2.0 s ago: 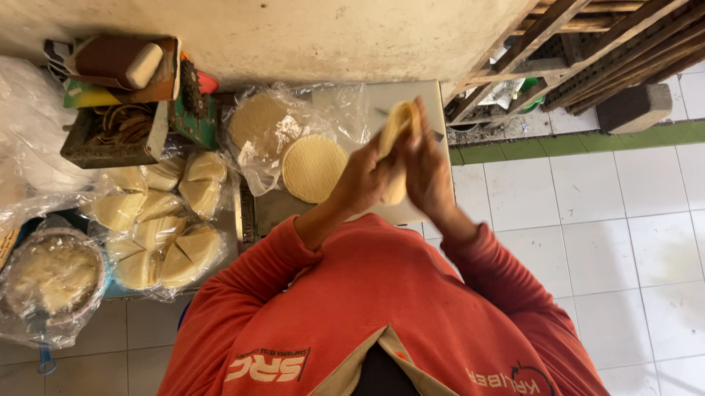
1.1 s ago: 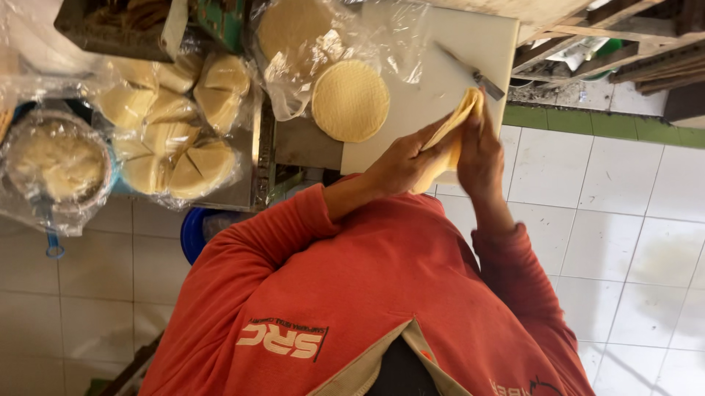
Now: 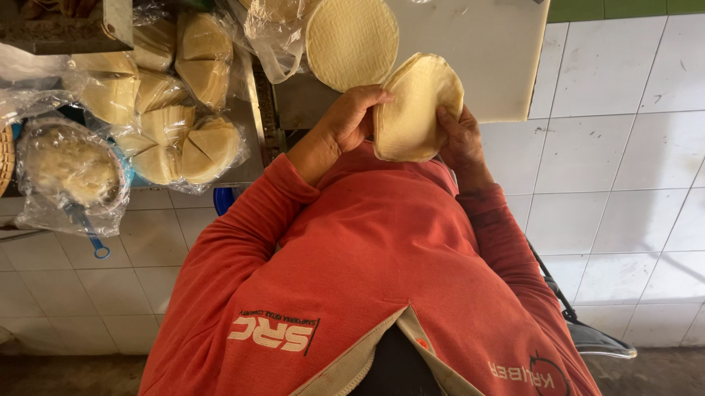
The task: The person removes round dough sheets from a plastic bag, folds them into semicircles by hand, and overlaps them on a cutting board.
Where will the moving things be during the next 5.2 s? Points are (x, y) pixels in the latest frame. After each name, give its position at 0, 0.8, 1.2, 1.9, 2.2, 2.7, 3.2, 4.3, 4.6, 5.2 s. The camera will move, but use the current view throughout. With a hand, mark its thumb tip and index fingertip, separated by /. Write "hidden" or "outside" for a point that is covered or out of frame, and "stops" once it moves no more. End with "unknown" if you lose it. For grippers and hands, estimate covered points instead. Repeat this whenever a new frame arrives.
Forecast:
stack of round dough sheets: (418, 108) (438, 119) (438, 109) (478, 119) (450, 88) (399, 73) (382, 76) (368, 102) (359, 118) (359, 118)
stack of round dough sheets: (351, 42) (351, 42) (351, 42) (362, 45) (356, 30) (303, 4) (323, 33) (381, 70) (414, 112) (455, 91)
left hand: (387, 91)/(398, 98) (417, 92)/(424, 96) (397, 84)/(400, 81) (342, 39)/(327, 14) (332, 32)/(324, 28) (288, 32)/(274, 37) (287, 57)/(270, 61) (326, 80)/(318, 67) (384, 96)/(372, 91) (444, 78)/(452, 13)
right hand: (443, 108)/(437, 93) (439, 105)/(463, 75) (467, 105)/(467, 101) (493, 120)/(502, 117) (465, 93)/(473, 89) (428, 83)/(435, 75) (406, 92)/(409, 86) (414, 84)/(404, 69) (454, 100)/(456, 80) (477, 90)/(495, 39)

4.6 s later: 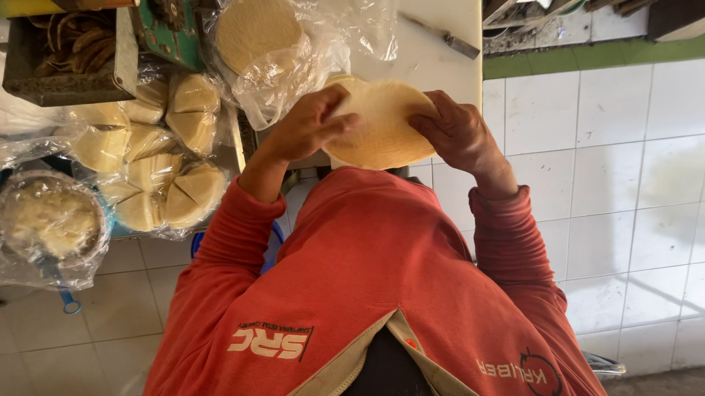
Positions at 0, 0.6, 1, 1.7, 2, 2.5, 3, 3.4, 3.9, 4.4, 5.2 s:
stack of round dough sheets: (380, 125) (409, 97) (431, 106) (404, 114) (402, 122) (438, 114) (421, 123) (430, 78) (418, 94) (447, 88) (472, 89)
left hand: (356, 122)/(346, 119) (404, 103)/(405, 53) (414, 136)/(425, 70) (409, 125)/(404, 63) (406, 110)/(409, 62) (420, 128)/(445, 71) (419, 126)/(431, 59) (389, 98)/(400, 40) (415, 100)/(415, 33) (431, 109)/(446, 41) (451, 103)/(477, 39)
right hand: (415, 120)/(415, 105) (430, 108)/(437, 66) (434, 136)/(418, 82) (425, 115)/(423, 69) (422, 92)/(427, 44) (435, 95)/(447, 45) (435, 87)/(440, 39) (452, 85)/(457, 43) (422, 116)/(429, 65) (451, 82)/(468, 31) (465, 103)/(482, 60)

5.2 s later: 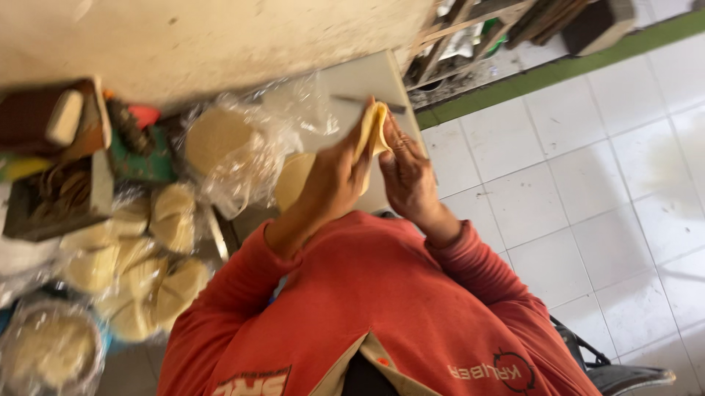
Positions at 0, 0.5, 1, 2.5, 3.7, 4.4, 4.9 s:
stack of round dough sheets: (373, 136) (398, 141) (424, 164) (377, 165) (371, 129) (387, 136) (371, 142)
left hand: (370, 150)/(365, 102) (397, 162)/(402, 108) (409, 182)/(424, 140) (371, 149)/(377, 116) (375, 139)/(368, 91) (384, 164)/(370, 118) (357, 145)/(346, 88)
right hand: (385, 147)/(386, 113) (411, 145)/(425, 113) (450, 146)/(452, 114) (395, 131)/(392, 108) (386, 136)/(386, 100) (387, 146)/(391, 108) (393, 123)/(389, 91)

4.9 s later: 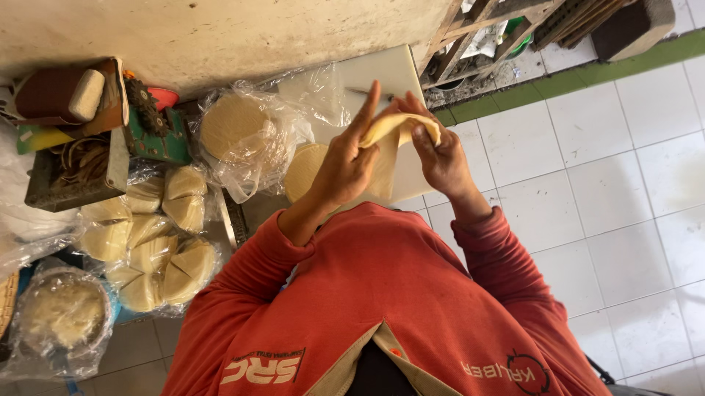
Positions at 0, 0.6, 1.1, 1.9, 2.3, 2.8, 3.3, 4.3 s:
stack of round dough sheets: (393, 137) (410, 130) (391, 154) (382, 140) (377, 162) (386, 126) (390, 134) (398, 122)
left hand: (380, 139)/(373, 82) (400, 146)/(403, 101) (373, 134)/(387, 117) (388, 148)/(384, 100) (367, 138)/(370, 103) (387, 140)/(376, 95) (393, 151)/(385, 105) (397, 150)/(390, 102)
right hand: (416, 120)/(414, 88) (407, 132)/(418, 91) (413, 133)/(403, 115) (397, 139)/(397, 93) (395, 163)/(398, 112) (406, 145)/(410, 104) (401, 128)/(422, 79) (402, 127)/(406, 89)

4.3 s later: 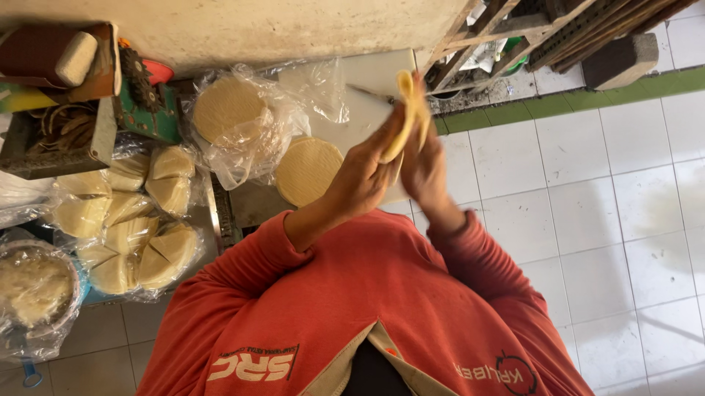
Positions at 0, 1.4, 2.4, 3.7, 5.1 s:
stack of round dough sheets: (407, 119) (382, 133) (390, 133) (376, 135) (387, 144)
left hand: (403, 147)/(403, 97) (381, 151)/(391, 108) (379, 157)/(380, 105) (372, 142)/(385, 98) (382, 161)/(383, 110)
right hand: (409, 125)/(416, 87) (401, 130)/(388, 89) (385, 127)/(387, 89) (390, 114)/(394, 80) (391, 112)/(388, 84)

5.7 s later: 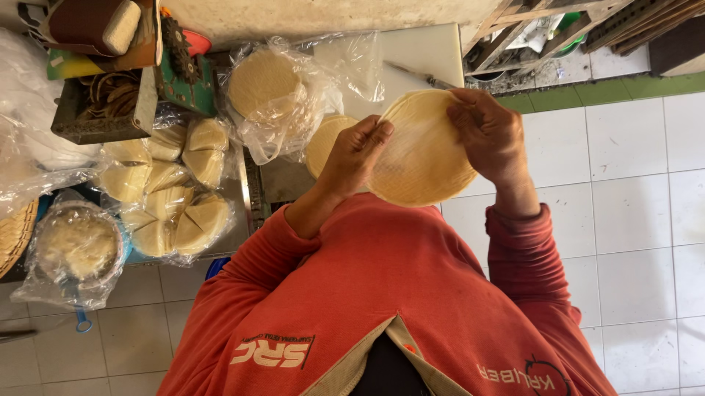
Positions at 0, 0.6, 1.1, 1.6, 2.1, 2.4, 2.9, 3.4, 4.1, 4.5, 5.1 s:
stack of round dough sheets: (423, 147) (388, 143) (390, 155) (385, 162) (350, 153) (302, 156) (282, 170) (290, 163) (343, 157) (354, 147) (385, 136)
single thin dough sheet: hidden hidden hidden hidden (411, 148) (438, 162) (448, 132) (441, 129) (422, 134) stops
left hand: (390, 126)/(392, 144) (382, 143)/(392, 140) (380, 152)/(386, 152) (386, 153)/(385, 153) (316, 131)/(327, 129) (271, 139)/(280, 130) (250, 159)/(253, 158) (268, 153)/(270, 150) (330, 136)/(340, 134) (319, 126)/(334, 129) (336, 146)/(334, 131)
right hand: (450, 107)/(450, 95) (399, 146)/(408, 131) (404, 156)/(401, 152) (391, 153)/(391, 157) (449, 141)/(438, 139) (471, 159)/(455, 153) (427, 147)/(427, 145) (408, 146)/(415, 142) (383, 139)/(376, 130) (381, 143)/(365, 134) (414, 130)/(409, 116)

